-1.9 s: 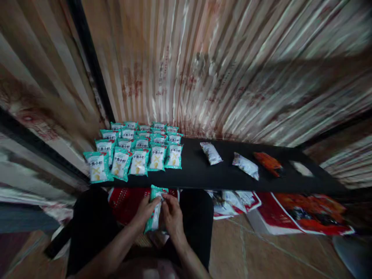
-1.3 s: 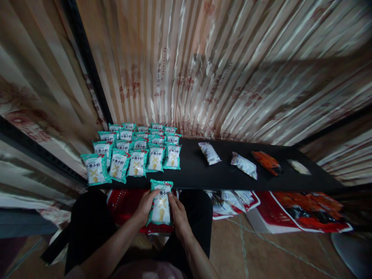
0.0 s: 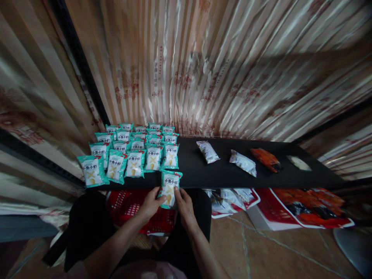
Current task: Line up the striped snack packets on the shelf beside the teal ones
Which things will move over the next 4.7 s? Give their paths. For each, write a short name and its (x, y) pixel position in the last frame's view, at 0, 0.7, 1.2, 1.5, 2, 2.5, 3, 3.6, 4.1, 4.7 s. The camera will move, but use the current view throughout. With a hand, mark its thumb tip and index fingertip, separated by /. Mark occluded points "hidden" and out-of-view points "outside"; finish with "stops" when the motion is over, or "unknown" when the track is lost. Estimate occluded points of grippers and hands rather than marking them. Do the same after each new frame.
teal snack packet: (170, 189) (179, 178) (178, 170) (177, 166) (176, 164) (175, 162) stops
left hand: (168, 197)/(166, 188) (174, 188)/(172, 179) (171, 183)/(169, 174) (167, 187)/(167, 176) (162, 184)/(166, 174) (160, 182)/(164, 172) (160, 182)/(164, 172) (159, 182)/(164, 171) (156, 175)/(163, 170) (159, 173)/(162, 171)
right hand: (176, 188)/(171, 186) (181, 185)/(180, 182) (179, 176)/(179, 174) (179, 173)/(179, 169) (178, 171)/(178, 166) (177, 169)/(178, 164) (176, 169)/(176, 164) stops

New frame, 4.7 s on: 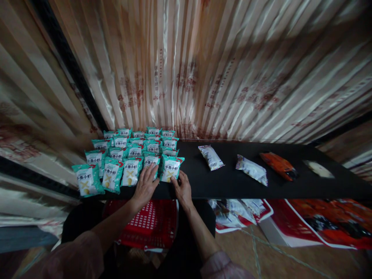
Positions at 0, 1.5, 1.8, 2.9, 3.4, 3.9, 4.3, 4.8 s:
teal snack packet: (171, 169) (169, 169) (168, 168) (168, 169) (168, 168) (169, 168) (167, 169) (164, 173)
left hand: (157, 182)/(160, 180) (163, 187)/(169, 178) (164, 188)/(170, 178) (163, 188)/(171, 179) (165, 189)/(171, 179) (165, 189)/(172, 179) (163, 191)/(170, 181) (157, 200)/(162, 189)

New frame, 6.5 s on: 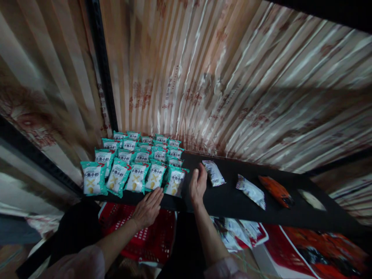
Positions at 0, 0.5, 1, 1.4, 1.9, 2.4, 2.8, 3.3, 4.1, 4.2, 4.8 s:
left hand: (158, 206)/(164, 194) (158, 206)/(165, 194) (167, 204)/(174, 193) (166, 202)/(175, 192) (166, 201)/(174, 191) (166, 201)/(174, 192) (166, 201)/(175, 191) (167, 202)/(175, 191) (165, 210)/(173, 199) (166, 210)/(174, 199) (171, 208)/(175, 195)
right hand: (196, 171)/(198, 164) (180, 182)/(181, 174) (181, 181)/(183, 174) (185, 177)/(182, 170) (191, 166)/(184, 160) (191, 160)/(182, 155) (192, 156)/(182, 153) (193, 156)/(183, 154) (193, 188)/(185, 181) (190, 184)/(184, 176) (182, 181)/(180, 174)

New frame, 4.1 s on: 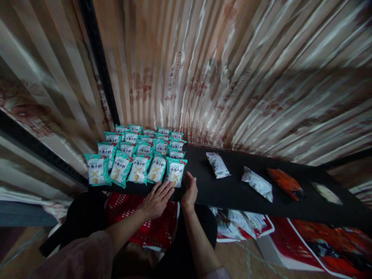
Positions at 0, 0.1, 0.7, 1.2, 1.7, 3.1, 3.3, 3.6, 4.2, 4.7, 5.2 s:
striped snack packet with red and orange label: (218, 165) (218, 165) (218, 165) (218, 165) (218, 165) (218, 165) (218, 165) (218, 165) (218, 165) (215, 165) (217, 183)
left hand: (166, 200)/(174, 190) (167, 200)/(175, 190) (172, 199)/(176, 186) (172, 198)/(178, 186) (174, 205)/(179, 190) (181, 195)/(185, 184) (181, 195)/(185, 184) (181, 194)/(185, 183) (180, 194)/(185, 183) (198, 211)/(204, 198) (230, 235)/(229, 218)
right hand: (194, 179)/(187, 173) (192, 176)/(186, 168) (184, 172)/(181, 165) (187, 177)/(185, 169) (184, 182)/(182, 172) unknown

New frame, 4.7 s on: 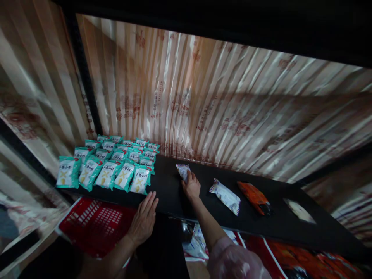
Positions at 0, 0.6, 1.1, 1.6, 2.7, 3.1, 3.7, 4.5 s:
striped snack packet with red and orange label: (185, 174) (183, 191) (189, 223) (211, 245) (187, 205) (189, 199) (190, 202) (185, 183)
left hand: (152, 212)/(158, 200) (175, 235)/(178, 219) (180, 256)/(178, 239) unknown
right hand: (184, 181)/(189, 171) (185, 203)/(188, 188) (195, 226)/(192, 219) (222, 250)/(212, 250) (197, 214)/(191, 212) (196, 206)/(192, 203) (198, 210)/(193, 208) (190, 188)/(187, 186)

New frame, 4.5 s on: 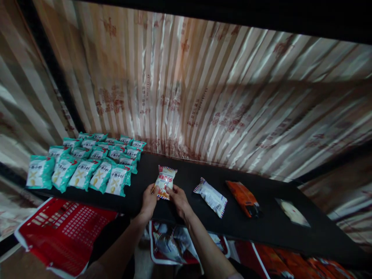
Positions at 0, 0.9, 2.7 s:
striped snack packet with red and orange label: (164, 182) (158, 165) (150, 154)
left hand: (159, 186)/(158, 184) (153, 167)/(153, 166) unknown
right hand: (166, 188)/(165, 186) (158, 168)/(159, 168) (151, 156)/(154, 156)

